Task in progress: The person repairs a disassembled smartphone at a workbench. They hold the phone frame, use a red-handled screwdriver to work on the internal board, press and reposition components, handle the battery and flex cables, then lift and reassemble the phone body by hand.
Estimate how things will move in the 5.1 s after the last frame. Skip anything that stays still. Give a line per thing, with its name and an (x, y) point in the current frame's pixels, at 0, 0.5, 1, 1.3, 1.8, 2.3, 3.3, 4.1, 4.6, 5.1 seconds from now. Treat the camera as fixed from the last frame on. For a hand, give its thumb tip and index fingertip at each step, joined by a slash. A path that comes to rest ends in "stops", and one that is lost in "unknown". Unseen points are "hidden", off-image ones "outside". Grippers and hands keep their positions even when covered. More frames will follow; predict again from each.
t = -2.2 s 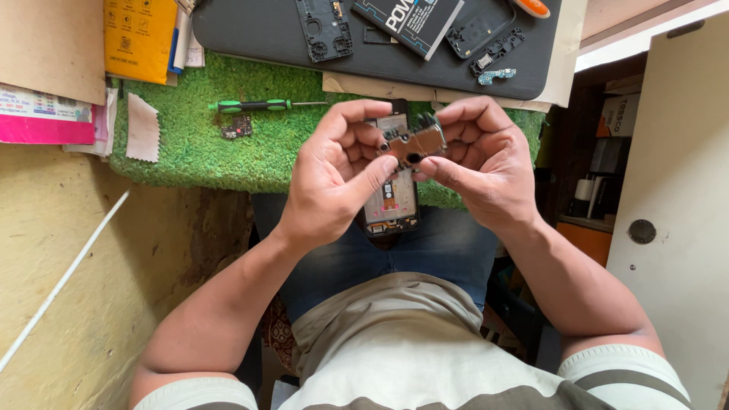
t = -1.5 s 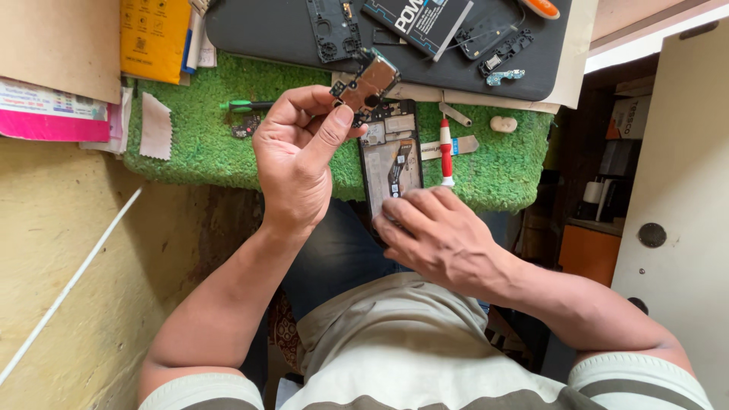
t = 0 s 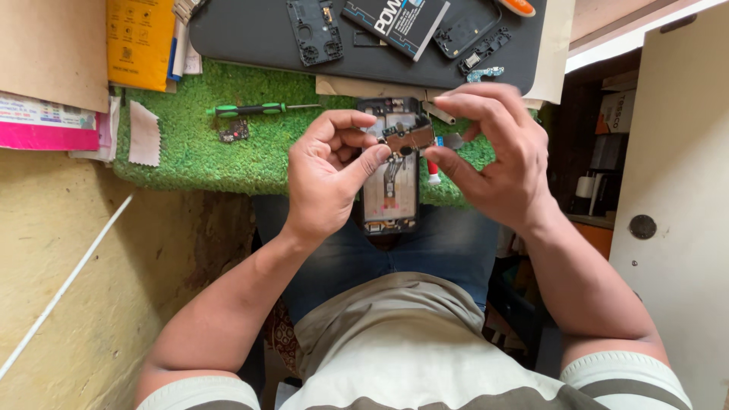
black smartphone frame: (390, 166) (394, 162) (427, 143) (431, 140) (433, 140) (433, 141) (436, 142) stops
phone motherboard with copper shield: (408, 138) (445, 102) (442, 105) (444, 105) (447, 107) (442, 110) (444, 108) (449, 111) stops
left hand: (385, 154)/(372, 122) (393, 158)/(394, 116) (419, 143)/(399, 67) (423, 140)/(404, 67) (424, 143)/(407, 70) (425, 143)/(408, 73) (430, 143)/(413, 75) (431, 146)/(426, 84) (427, 146)/(424, 84) (424, 147)/(439, 99)
right hand: (432, 151)/(448, 108) (468, 105)/(476, 81) (464, 111)/(467, 94) (464, 115)/(471, 92) (468, 117)/(478, 96) (463, 118)/(472, 97) (462, 114)/(469, 89) (468, 120)/(483, 94) (466, 119)/(482, 84) (465, 123)/(481, 99)

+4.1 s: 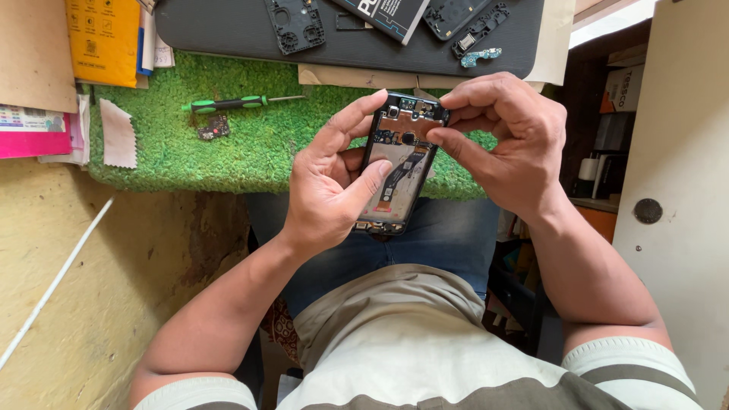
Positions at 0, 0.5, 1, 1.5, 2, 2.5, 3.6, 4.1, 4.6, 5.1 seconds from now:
black smartphone frame: (399, 163) (395, 161) (394, 160) (386, 168) (391, 175) (386, 192) (389, 192) (390, 191) (390, 196) (392, 201)
phone motherboard with copper shield: (409, 124) (405, 122) (403, 130) (396, 141) (399, 153) (393, 166) (395, 154) (397, 173) (398, 183) (397, 182)
left hand: (388, 167)/(376, 91) (383, 168)/(372, 91) (379, 169)/(388, 112) (376, 175)/(392, 133) (381, 180)/(394, 148) (377, 197)/(385, 147) (382, 192)/(374, 119) (386, 184)/(393, 159) (391, 188)/(396, 169) (391, 193)/(398, 174)
right hand: (432, 134)/(449, 102) (429, 134)/(446, 90) (428, 139)/(445, 110) (421, 151)/(429, 122) (424, 155)/(428, 139) (423, 173)/(414, 148) (416, 165)/(415, 133) (414, 179)/(418, 135) (418, 177)/(413, 161) (417, 172)/(410, 160)

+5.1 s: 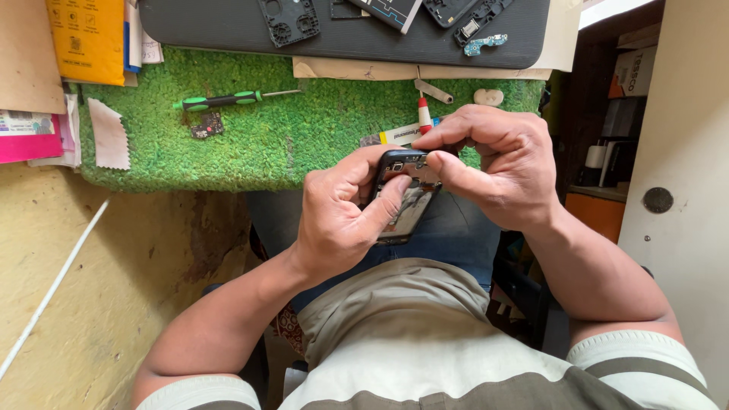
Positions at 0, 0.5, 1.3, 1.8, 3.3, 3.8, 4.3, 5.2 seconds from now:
black smartphone frame: (404, 194) (403, 205) (400, 207) (397, 204) (386, 184) (351, 172) stops
phone motherboard with copper shield: (410, 171) (409, 171) (408, 164) (404, 159) (400, 153) (376, 150) (374, 150) (380, 157)
left hand: (403, 185)/(411, 161) (406, 185)/(413, 161) (395, 173)/(402, 147) (392, 170)/(399, 141) (378, 163)/(391, 143) (351, 146)/(356, 102) (356, 145)/(351, 120) (367, 156)/(365, 123)
right hand: (434, 158)/(425, 144) (427, 157)/(420, 145) (445, 156)/(436, 144) (437, 161)/(421, 141) (434, 170)/(428, 150) (571, 50)/(580, 50) (523, 54)/(527, 51) (460, 19)/(467, 10)

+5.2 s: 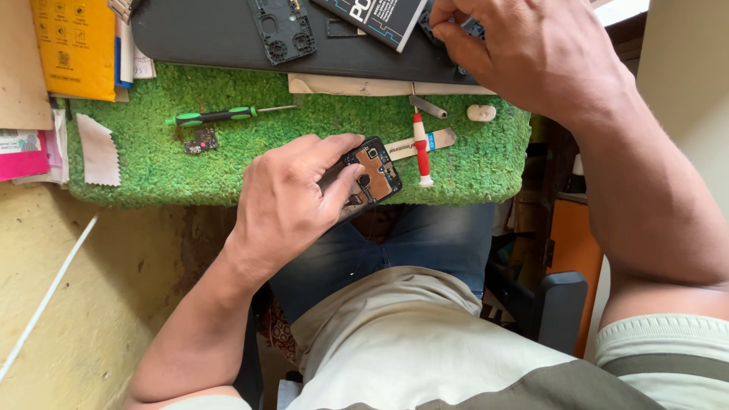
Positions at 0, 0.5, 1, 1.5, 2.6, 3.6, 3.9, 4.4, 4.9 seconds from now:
black smartphone frame: (339, 188) (335, 185) (326, 186) (318, 187) (311, 195) (302, 179) (305, 176) (308, 170) (310, 168)
phone motherboard with copper shield: (371, 173) (368, 175) (359, 174) (352, 173) (342, 178) (351, 171) (353, 169) (356, 165) (358, 163)
red and white screwdriver: (420, 141) (420, 141) (420, 141) (420, 141) (420, 141) (420, 141) (420, 141) (432, 119) (427, 115)
left hand: (358, 173)/(356, 139) (356, 173)/(354, 140) (347, 172)/(345, 141) (341, 173)/(339, 143) (329, 170)/(329, 141) (343, 165)/(337, 135) (343, 165)/(332, 140) (342, 165)/(350, 149) (342, 163)/(356, 140)
right hand: (451, 35)/(457, 26) (450, 20)/(459, 18) (431, 28)/(441, 25) unknown

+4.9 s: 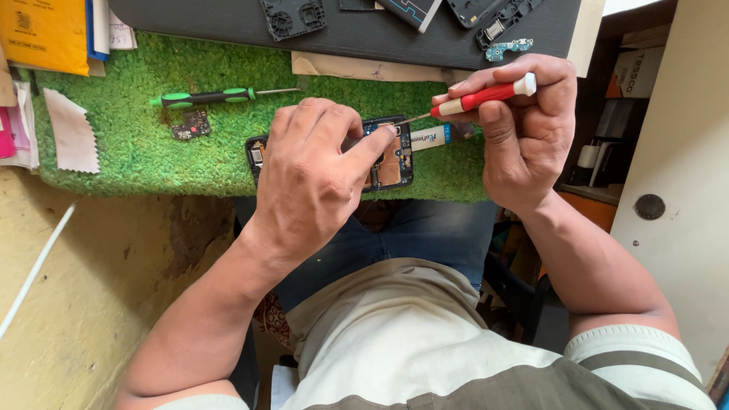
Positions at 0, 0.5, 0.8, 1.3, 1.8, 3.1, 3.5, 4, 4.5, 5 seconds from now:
left hand: (368, 153)/(388, 128) (373, 148)/(380, 118) (368, 149)/(379, 123) (376, 152)/(382, 129) (378, 154)/(373, 128) (375, 151)/(380, 129) stops
right hand: (490, 108)/(506, 74) (489, 108)/(507, 76) (491, 110)/(510, 78) (491, 116)/(510, 86) (495, 114)/(514, 86) (498, 106)/(518, 83) (497, 108)/(514, 85) (498, 108)/(515, 82) (499, 105)/(516, 79) (495, 103)/(512, 77)

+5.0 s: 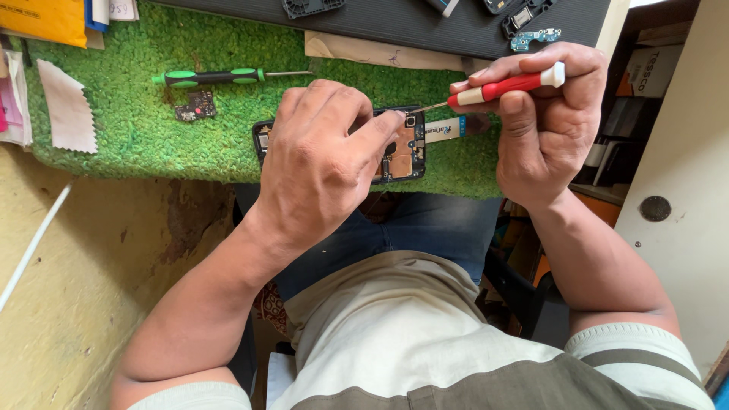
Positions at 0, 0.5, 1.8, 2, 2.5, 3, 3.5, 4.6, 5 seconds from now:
black smartphone frame: (341, 148) (343, 147) (345, 140) (346, 140) (344, 138) (345, 136) (347, 132) stops
phone motherboard with copper shield: (401, 145) (403, 143) (406, 138) (407, 137) (404, 136) (406, 133) (407, 130) stops
red and white screwdriver: (493, 91) (494, 88) (495, 80) (497, 80) (492, 79) (493, 77) (494, 74) stops
left hand: (383, 140)/(397, 116) (387, 138)/(403, 113) (386, 136)/(406, 110) (387, 134)/(405, 109) (385, 132)/(405, 107) (383, 130)/(405, 106) (381, 131)/(411, 101) stops
right hand: (514, 95)/(532, 70) (514, 93)/(534, 66) (513, 86)/(532, 60) (515, 85)/(535, 59) (511, 84)/(529, 59) (514, 84)/(533, 55) (513, 80)/(531, 56) stops

